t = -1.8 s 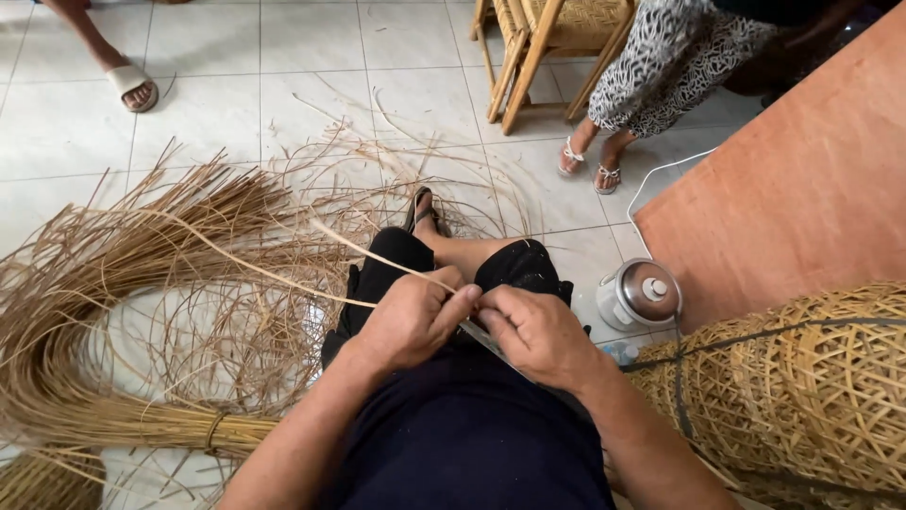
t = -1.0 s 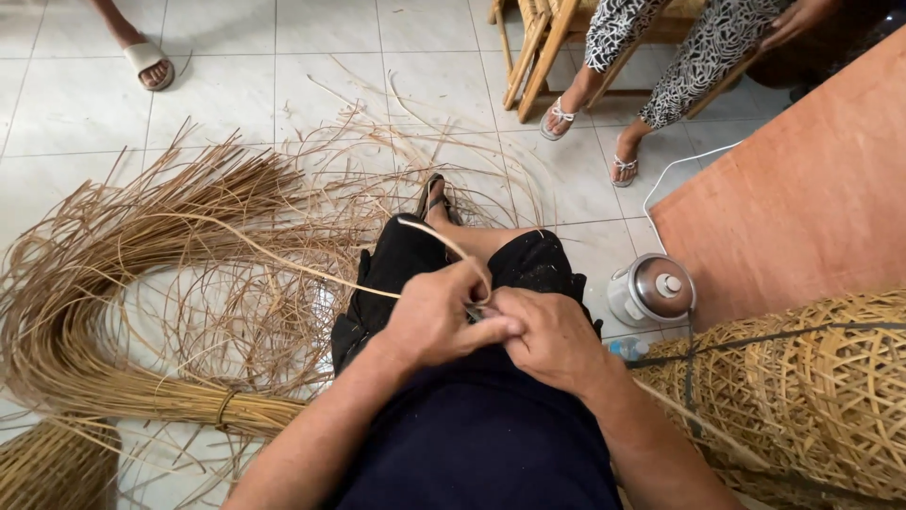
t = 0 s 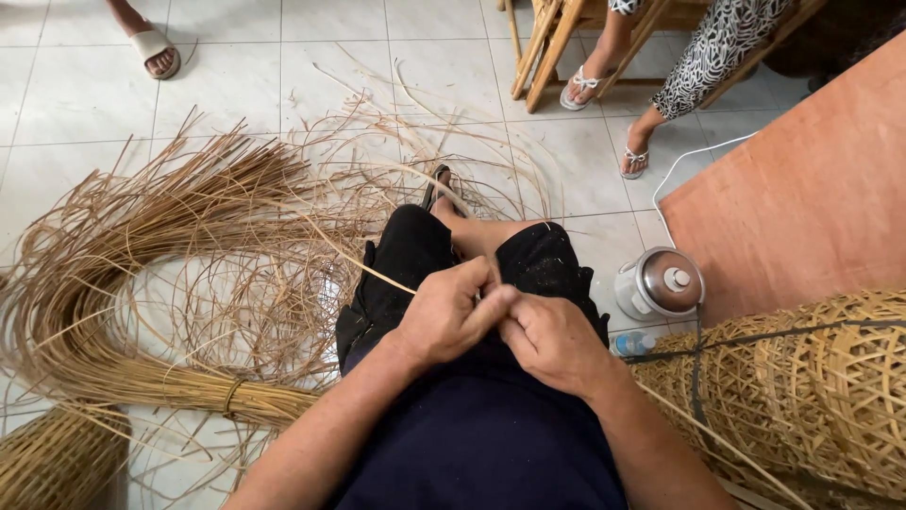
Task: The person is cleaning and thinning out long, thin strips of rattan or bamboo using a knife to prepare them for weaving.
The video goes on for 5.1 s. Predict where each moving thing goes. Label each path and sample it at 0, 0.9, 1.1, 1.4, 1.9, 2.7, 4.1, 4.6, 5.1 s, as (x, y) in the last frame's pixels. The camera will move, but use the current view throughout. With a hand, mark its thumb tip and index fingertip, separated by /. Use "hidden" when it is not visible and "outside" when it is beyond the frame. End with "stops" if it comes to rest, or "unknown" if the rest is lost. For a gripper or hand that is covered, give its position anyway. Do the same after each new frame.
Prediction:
long thin rattan strip: (495, 293) (497, 298) (506, 297) (494, 296) (474, 308) (504, 306) (511, 308) (499, 312) (508, 310)
left hand: (509, 299)/(491, 298) (497, 309)/(484, 290) (504, 306)/(490, 306) (504, 305)/(492, 306) (454, 257)/(463, 272) (522, 316)/(505, 304) (506, 309)/(492, 307) (497, 302)/(487, 300) (495, 309)/(484, 305)
right hand: (499, 318)/(507, 331) (502, 317)/(488, 327) (509, 311)/(491, 320) (507, 315)/(490, 315) (499, 326)/(479, 325) (524, 325)/(501, 319) (532, 330)/(507, 330) (518, 327)/(495, 337) (534, 327)/(519, 342)

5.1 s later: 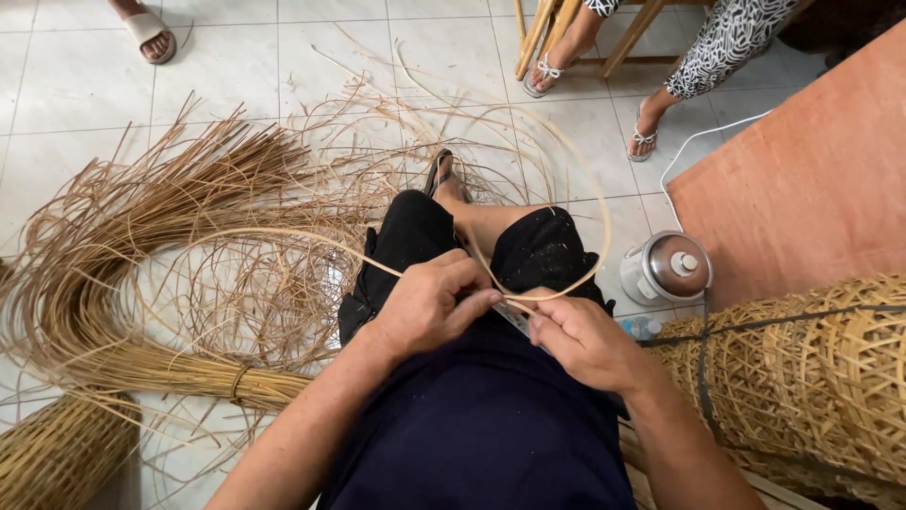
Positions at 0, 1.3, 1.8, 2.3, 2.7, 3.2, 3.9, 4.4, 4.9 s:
long thin rattan strip: (510, 299) (503, 308) (473, 307) (491, 313) (497, 283) (521, 265) (603, 259) (669, 306) (541, 284)
left hand: (496, 299)/(485, 294) (496, 318)/(479, 314) (459, 268)/(464, 277) (492, 311)/(477, 311) (487, 232)/(485, 247) (504, 281)/(491, 266) (411, 186)/(411, 182) (317, 113)/(318, 126) (543, 328)/(528, 252)
right hand: (537, 317)/(522, 332) (512, 333)/(506, 341) (500, 327)/(481, 330) (511, 332)/(494, 333) (526, 313)/(502, 310) (573, 291)/(541, 282) (625, 273)/(598, 270) (612, 288)/(587, 277) (528, 287)/(522, 287)

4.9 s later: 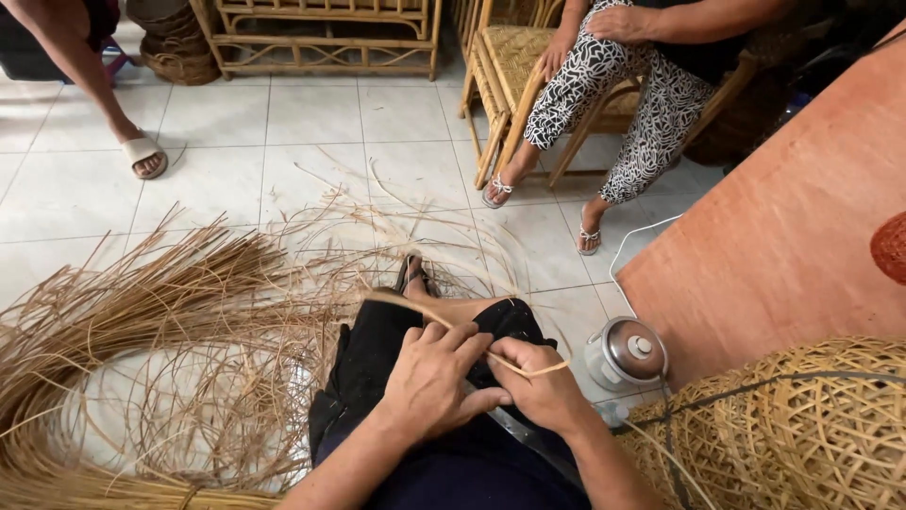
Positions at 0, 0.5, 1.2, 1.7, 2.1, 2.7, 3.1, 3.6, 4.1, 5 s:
long thin rattan strip: (503, 363) (494, 377) (470, 378) (482, 383) (487, 362) (480, 354) (487, 355) (531, 303) (612, 202) (495, 372)
left hand: (507, 404)/(489, 334) (490, 380)/(482, 365) (456, 347)/(479, 348) (480, 372)/(472, 359) (489, 363)/(473, 365) (486, 361)/(474, 362) (486, 349)/(479, 359) (363, 332)/(366, 332) (198, 185)/(164, 160) (494, 375)/(487, 365)
right hand: (492, 367)/(487, 367) (492, 394)/(469, 391) (500, 402)/(470, 394) (506, 403)/(477, 395) (491, 391)/(469, 378) (498, 379)/(482, 379) (496, 394)/(478, 387) (626, 322)/(607, 319) (677, 317)/(664, 305) (488, 365)/(479, 378)

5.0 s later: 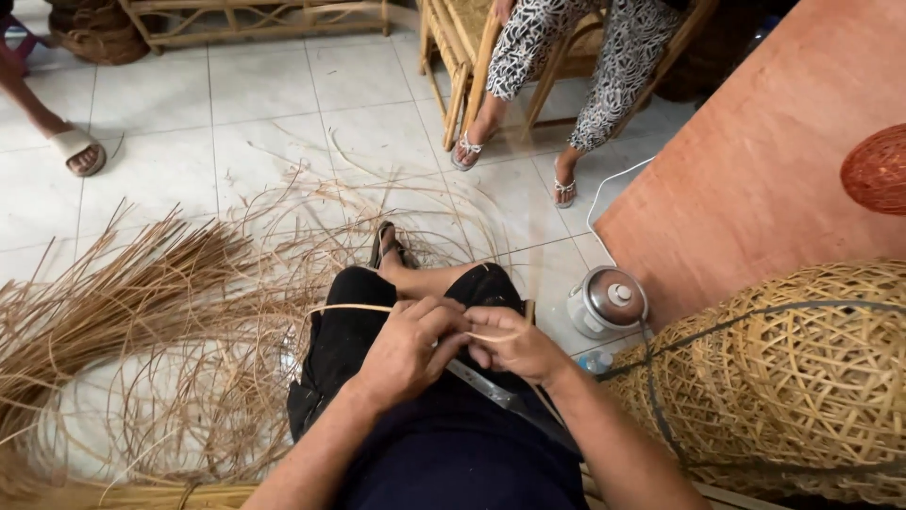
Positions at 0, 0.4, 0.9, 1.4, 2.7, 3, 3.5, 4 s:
long thin rattan strip: (474, 336) (446, 329) (433, 333) (441, 327) (453, 319) (451, 321) (424, 324) (447, 313)
left hand: (472, 339)/(465, 330) (450, 323)/(439, 328) (409, 305)/(420, 308) (438, 332)/(426, 329) (456, 308)/(445, 313) (441, 310)/(422, 313) (375, 280)/(393, 313) (453, 318)/(429, 315)
right hand: (467, 329)/(459, 343) (461, 341)/(441, 338) (456, 349)/(431, 341) (460, 348)/(434, 337) (470, 327)/(457, 332) (469, 328)/(458, 336) (492, 331)/(481, 341) (465, 320)/(447, 326)

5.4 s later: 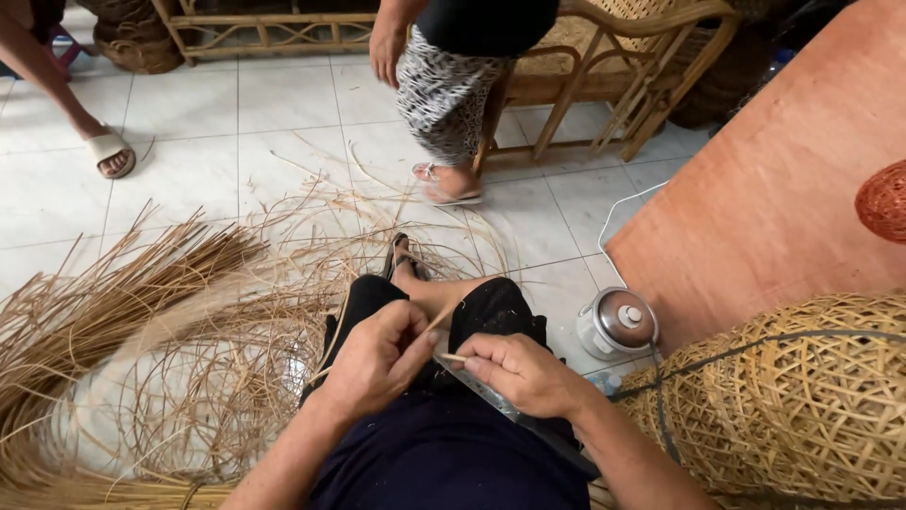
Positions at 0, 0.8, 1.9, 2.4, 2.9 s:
long thin rattan strip: (446, 354) (461, 342) (467, 327) (450, 326) (456, 336)
left hand: (431, 340)/(417, 343) (461, 353)/(444, 352) (469, 341)/(459, 331) (451, 310)/(449, 316) (459, 346)/(445, 349)
right hand: (471, 362)/(461, 375) (481, 359)/(464, 359) (486, 340)/(472, 347) (458, 361)/(449, 368) (471, 364)/(468, 368)

